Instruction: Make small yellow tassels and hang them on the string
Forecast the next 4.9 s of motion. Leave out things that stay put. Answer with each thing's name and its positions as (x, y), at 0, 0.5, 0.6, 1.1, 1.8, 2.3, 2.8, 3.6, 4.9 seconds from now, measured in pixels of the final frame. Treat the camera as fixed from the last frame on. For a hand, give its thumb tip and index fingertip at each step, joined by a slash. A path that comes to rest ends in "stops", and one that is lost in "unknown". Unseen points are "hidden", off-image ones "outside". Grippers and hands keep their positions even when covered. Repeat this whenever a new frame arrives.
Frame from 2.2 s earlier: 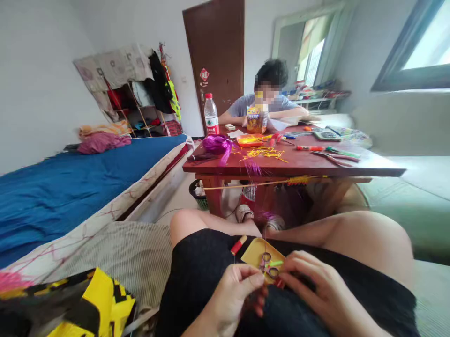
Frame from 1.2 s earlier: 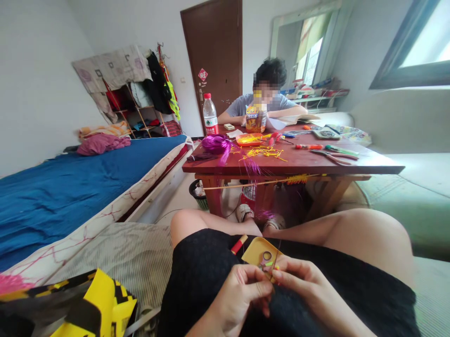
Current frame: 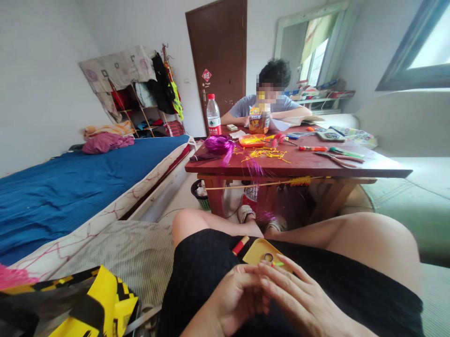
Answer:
small yellow tassel piece with thin wire: (262, 269) (272, 276) (268, 275) (260, 256) (260, 243) (264, 245) (263, 242) (264, 247) (265, 240)
left hand: (269, 281)/(271, 279) (268, 295)/(273, 294) (267, 290)/(271, 287) (267, 266)/(272, 277) (266, 248)/(267, 258) (275, 254)/(271, 264) (265, 258)/(274, 266) unknown
right hand: (283, 310)/(262, 281) (297, 326)/(268, 327) (291, 311)/(260, 305) (263, 257)/(259, 267) (267, 250)/(257, 253) (269, 253)/(262, 259) (258, 245)/(263, 251) (273, 264)/(266, 267) (261, 231)/(266, 244)

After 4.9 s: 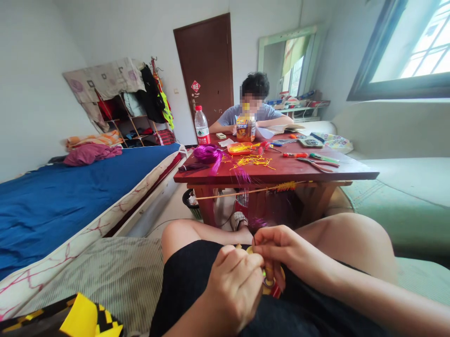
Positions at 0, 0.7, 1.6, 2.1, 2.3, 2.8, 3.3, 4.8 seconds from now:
small yellow tassel piece with thin wire: (253, 252) (254, 251) (255, 253) (259, 258) (255, 250) (259, 267) (259, 260) (258, 279)
left hand: (258, 274)/(272, 279) (257, 273)/(270, 277) (258, 274)/(270, 281) (265, 269)/(265, 279) (257, 272)/(269, 276) (264, 271)/(261, 273) (258, 279)/(267, 285) (254, 277)/(258, 282)
right hand: (248, 243)/(255, 255) (250, 249)/(257, 258) (250, 245)/(257, 258) (261, 256)/(260, 271) (247, 244)/(256, 258) (273, 279)/(260, 285) (254, 257)/(257, 263) (258, 278)/(264, 289)

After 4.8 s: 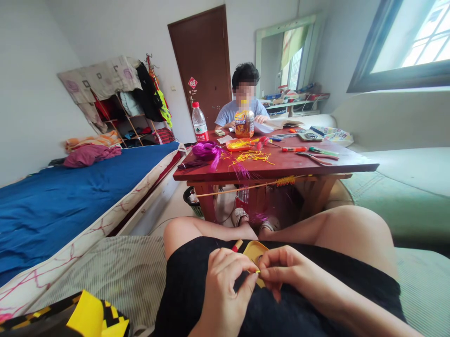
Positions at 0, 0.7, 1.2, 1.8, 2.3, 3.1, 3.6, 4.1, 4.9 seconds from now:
left hand: (254, 270)/(258, 276) (252, 272)/(258, 280) (252, 274)/(257, 283) (252, 281)/(254, 286) (257, 263)/(253, 265) (258, 275)/(253, 275) (262, 278)/(256, 270) (259, 266)/(255, 270) (262, 288)/(266, 295)
right hand: (258, 272)/(264, 282) (257, 277)/(264, 283) (259, 278)/(264, 284) (259, 280)/(261, 290) (260, 273)/(259, 284) (264, 272)/(255, 281) (263, 279)/(258, 290) (262, 279)/(263, 291) (257, 267)/(260, 275)

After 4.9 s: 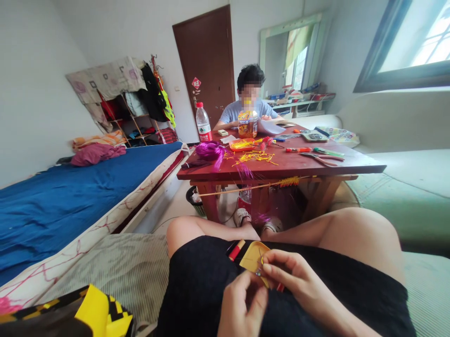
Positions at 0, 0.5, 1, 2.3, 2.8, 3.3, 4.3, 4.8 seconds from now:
small yellow tassel piece with thin wire: (262, 271) (258, 268) (256, 268) (255, 270) (255, 270) (258, 273) (262, 269) (262, 284)
left hand: (264, 287)/(268, 294) (265, 284)/(267, 299) (257, 268)/(257, 280) (256, 261)/(247, 282) (256, 264)/(248, 285) (257, 267)/(254, 288) (270, 285)/(277, 295) (272, 304)/(275, 317)
right hand: (259, 266)/(262, 274) (261, 271)/(257, 271) (254, 270)/(255, 281) (260, 274)/(255, 284) (262, 278)/(256, 292) (256, 273)/(259, 289) (263, 275)/(259, 276) (264, 289)/(261, 294)

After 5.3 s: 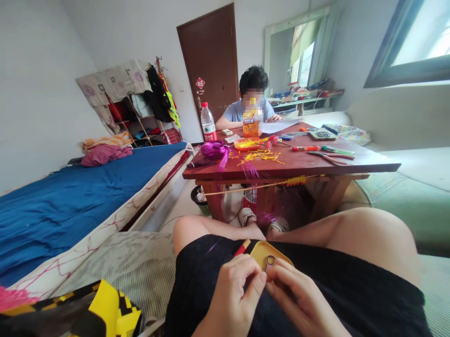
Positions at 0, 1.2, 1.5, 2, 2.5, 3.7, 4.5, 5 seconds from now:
small yellow tassel piece with thin wire: (266, 273) (268, 265) (270, 267) (270, 281) stops
left hand: (263, 269)/(260, 293) (278, 283)/(283, 287) (276, 282)/(282, 288) (283, 305)/(284, 315) (266, 278)/(263, 296) (268, 277)/(261, 299) (266, 280)/(268, 303) (267, 284)/(268, 305)
right hand: (262, 280)/(263, 294) (269, 271)/(268, 286) (273, 273)/(272, 287) (270, 280)/(268, 291) (272, 284)/(266, 290) (275, 290)/(265, 293) (269, 286)/(273, 298) (267, 290)/(276, 303)

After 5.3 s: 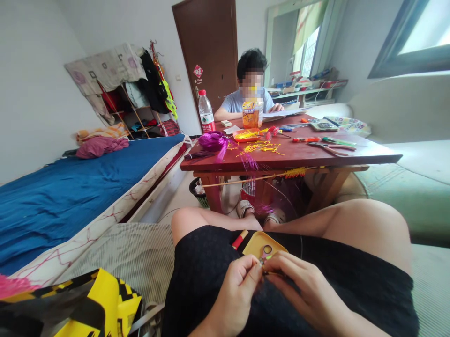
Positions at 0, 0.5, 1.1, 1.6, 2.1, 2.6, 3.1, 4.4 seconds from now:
small yellow tassel piece with thin wire: (263, 267) (265, 265) (269, 265) (268, 273) (267, 272) (267, 275) (269, 274) (271, 278)
left hand: (265, 261)/(261, 281) (265, 262)/(259, 287) (268, 260)/(268, 284) (268, 267)/(264, 282) (269, 267)/(266, 285) (267, 266)/(264, 285) (264, 274)/(269, 292) (269, 265)/(267, 282)
right hand: (268, 273)/(264, 281) (265, 272)/(267, 283) (271, 277)/(273, 285) (271, 277)/(268, 279) (270, 277)/(266, 281) (267, 275)/(271, 287) (266, 278)/(273, 296) (275, 278)/(277, 299)

